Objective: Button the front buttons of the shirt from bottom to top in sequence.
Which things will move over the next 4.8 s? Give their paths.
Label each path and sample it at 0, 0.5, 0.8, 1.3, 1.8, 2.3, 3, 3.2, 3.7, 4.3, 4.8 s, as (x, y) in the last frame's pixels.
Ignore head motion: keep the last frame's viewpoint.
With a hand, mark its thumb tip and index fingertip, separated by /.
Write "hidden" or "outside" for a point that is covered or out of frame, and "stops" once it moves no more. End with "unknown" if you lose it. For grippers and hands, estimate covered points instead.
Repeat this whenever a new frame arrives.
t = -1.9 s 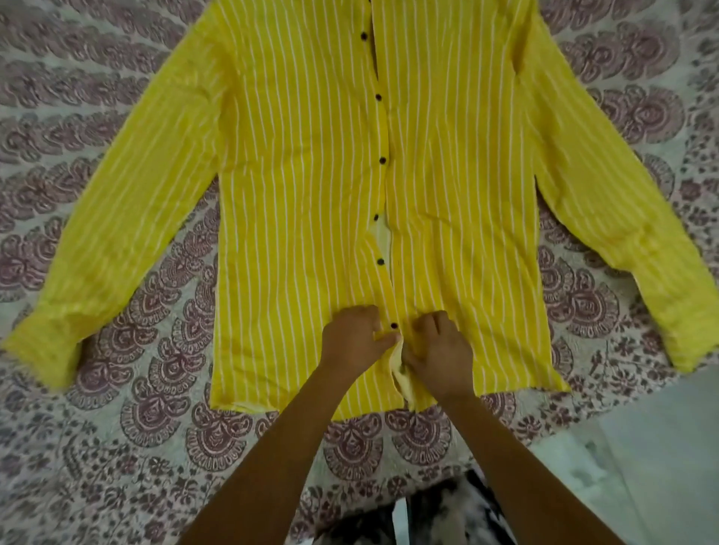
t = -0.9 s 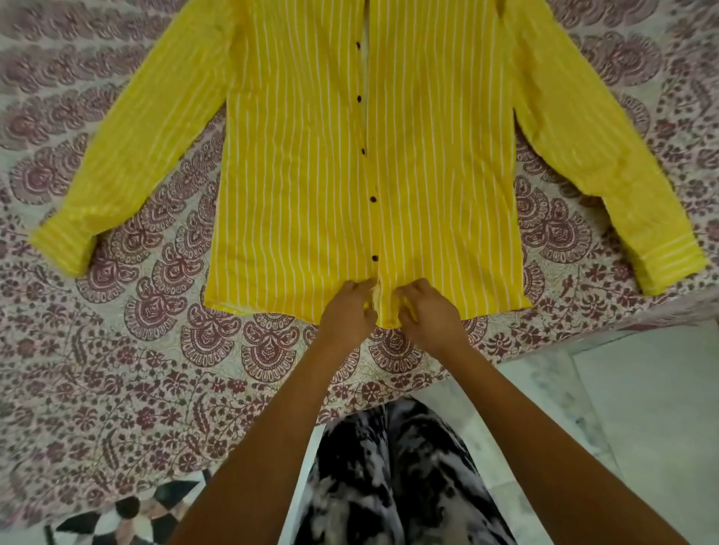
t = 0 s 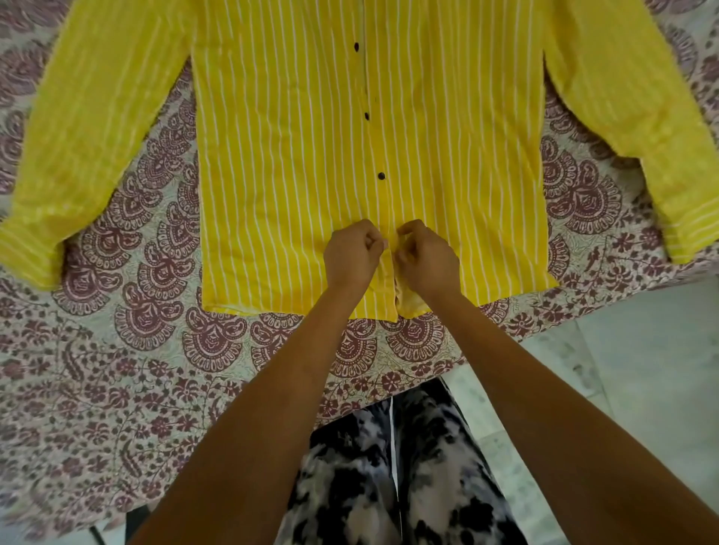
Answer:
yellow striped long-sleeved shirt: (359, 58) (359, 60) (359, 57) (362, 51) (364, 55) (367, 54) (373, 51) (374, 50) (372, 50) (368, 48) (364, 51)
left hand: (385, 241)/(380, 244) (371, 230)/(365, 234) (373, 231)/(371, 235) (390, 227)/(386, 235) (385, 230)/(390, 233) (383, 233)/(389, 237) (400, 226)/(402, 229) (396, 223)/(401, 226) (391, 226)/(398, 228) (359, 198)/(366, 196) (375, 174)/(372, 165)
right hand: (401, 248)/(403, 229) (403, 252)/(401, 236) (399, 242)/(408, 235) (413, 239)/(404, 232) (409, 244)/(404, 234) (402, 241)/(397, 234) (398, 229)/(403, 230) (403, 234)/(404, 226) (408, 225)/(402, 227) (411, 204)/(405, 200) (401, 172)/(402, 149)

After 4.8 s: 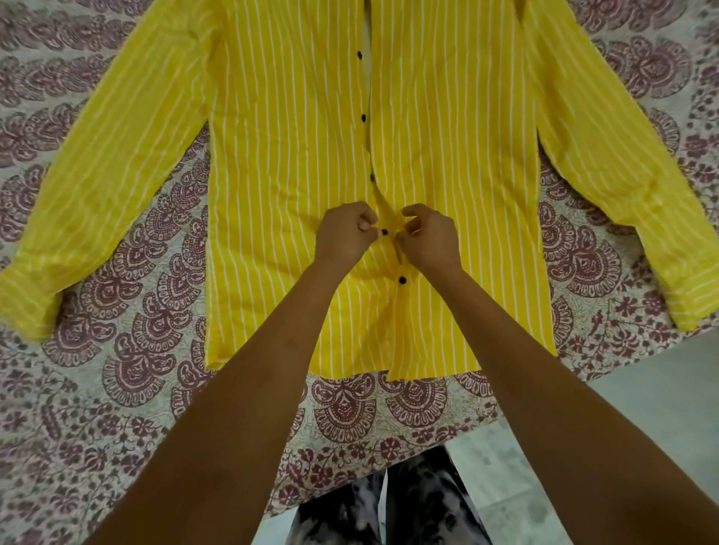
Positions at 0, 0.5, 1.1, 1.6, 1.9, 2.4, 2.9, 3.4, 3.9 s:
left hand: (377, 233)/(375, 224) (379, 224)/(382, 228) (389, 218)/(392, 220) (379, 229)/(394, 230) (402, 220)/(402, 229) (390, 218)/(390, 224) (380, 218)/(379, 203) (361, 162)/(373, 157) (374, 174)/(376, 173)
right hand: (403, 233)/(404, 210) (401, 220)/(393, 222) (403, 226)/(401, 220) (398, 228)/(393, 227) (397, 224)/(397, 229) (396, 229)/(396, 232) (401, 232)/(400, 228) (372, 202)/(392, 166) (402, 168)/(396, 166)

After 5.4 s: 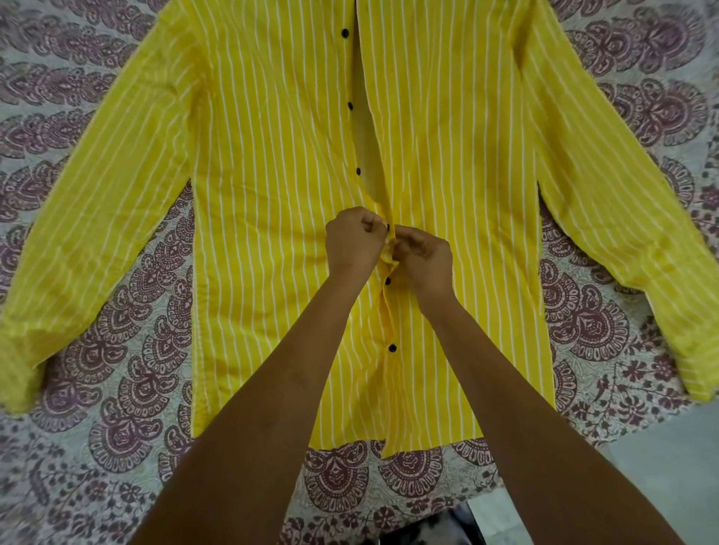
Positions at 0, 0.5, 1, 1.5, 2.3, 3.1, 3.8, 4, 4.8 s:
yellow striped long-sleeved shirt: (368, 176) (369, 176) (367, 176) (366, 176) (366, 168) (371, 164) stops
left hand: (378, 224)/(384, 227) (371, 230)/(383, 232) (375, 220)/(376, 223) (368, 221)/(368, 219) (347, 160)/(359, 158) (358, 155)/(360, 157) (364, 152)/(369, 154) (366, 152)/(369, 154) (371, 152)/(366, 150)
right hand: (400, 248)/(391, 231) (386, 232)/(385, 231) (380, 228)/(384, 225) (385, 229)/(379, 232) (361, 190)/(381, 146) (380, 158)/(377, 154) (380, 161)/(379, 156) (383, 160)/(378, 154) (373, 161)/(373, 158)

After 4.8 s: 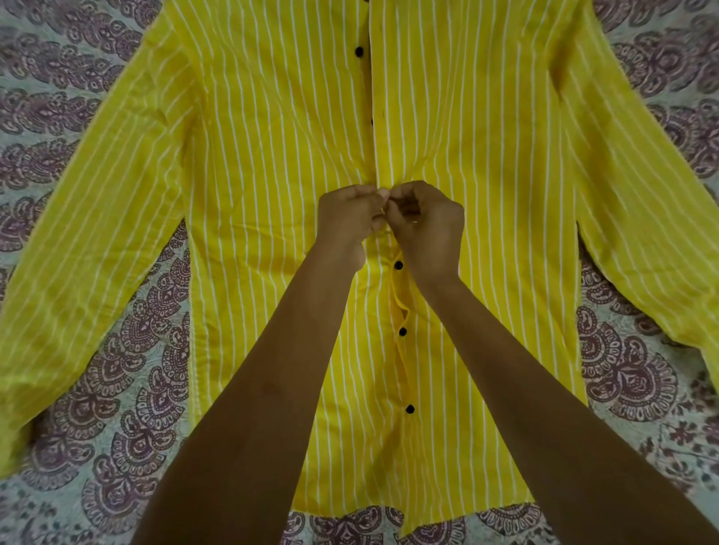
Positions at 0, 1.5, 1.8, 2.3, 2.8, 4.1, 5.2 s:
left hand: (387, 192)/(381, 190) (352, 128)/(363, 124) (369, 134)/(370, 125) (372, 120)/(371, 121) (373, 117)/(378, 121) (383, 107)/(382, 113) (380, 98)/(380, 111)
right hand: (390, 202)/(389, 198) (362, 172)/(378, 127) (394, 129)/(396, 112) (389, 134)/(389, 126) (386, 127)/(384, 123) (379, 125)/(385, 122) (385, 120)/(381, 122)

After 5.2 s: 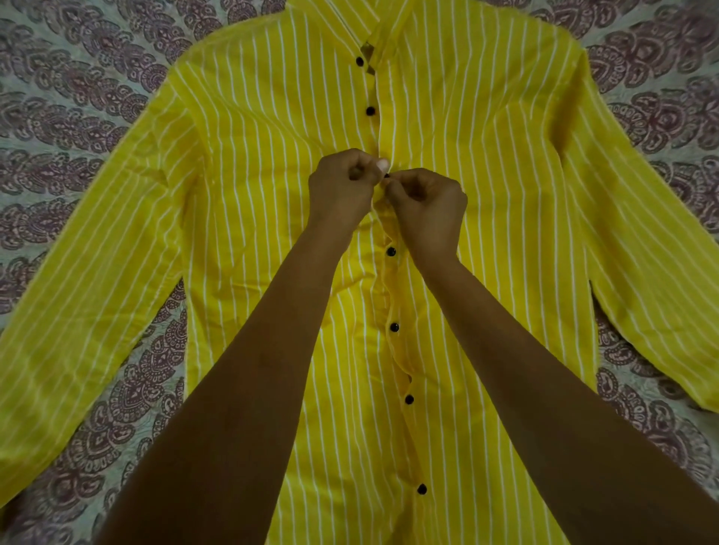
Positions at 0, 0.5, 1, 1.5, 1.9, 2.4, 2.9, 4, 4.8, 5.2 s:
left hand: (383, 161)/(383, 173) (371, 171)/(368, 165) (353, 111)/(369, 99) (355, 113)/(358, 114) (351, 113)/(350, 110) (373, 73)/(373, 65) (383, 83)/(380, 78) (385, 93)/(390, 89) (370, 96)/(375, 92) (383, 84)/(382, 79)
right hand: (389, 182)/(384, 184) (389, 181)/(384, 187) (359, 165)/(392, 110) (370, 127)/(398, 92) (377, 115)/(387, 114) (403, 69)/(402, 82) (398, 98)/(395, 95) (405, 105)/(393, 90) (388, 107)/(384, 95) (382, 95)/(386, 94)

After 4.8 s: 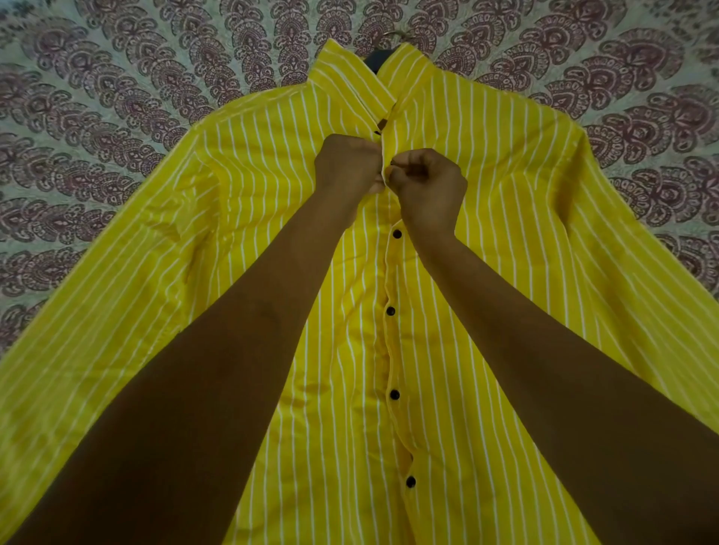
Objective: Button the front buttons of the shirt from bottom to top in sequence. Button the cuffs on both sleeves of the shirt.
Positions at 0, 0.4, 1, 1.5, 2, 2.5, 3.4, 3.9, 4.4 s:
yellow striped long-sleeved shirt: (389, 317) (391, 315) (390, 316) (385, 317) (385, 317) (385, 317) (425, 342) (403, 328) (384, 316)
left hand: (379, 165)/(384, 163) (392, 155)/(390, 152) (374, 154)/(376, 149) (377, 193)/(369, 176) (491, 440)/(493, 416) outside outside outside outside
right hand: (396, 175)/(393, 164) (391, 165)/(394, 164) (404, 162)/(395, 164) (414, 190)/(413, 178) (585, 485)/(582, 448) outside outside outside outside

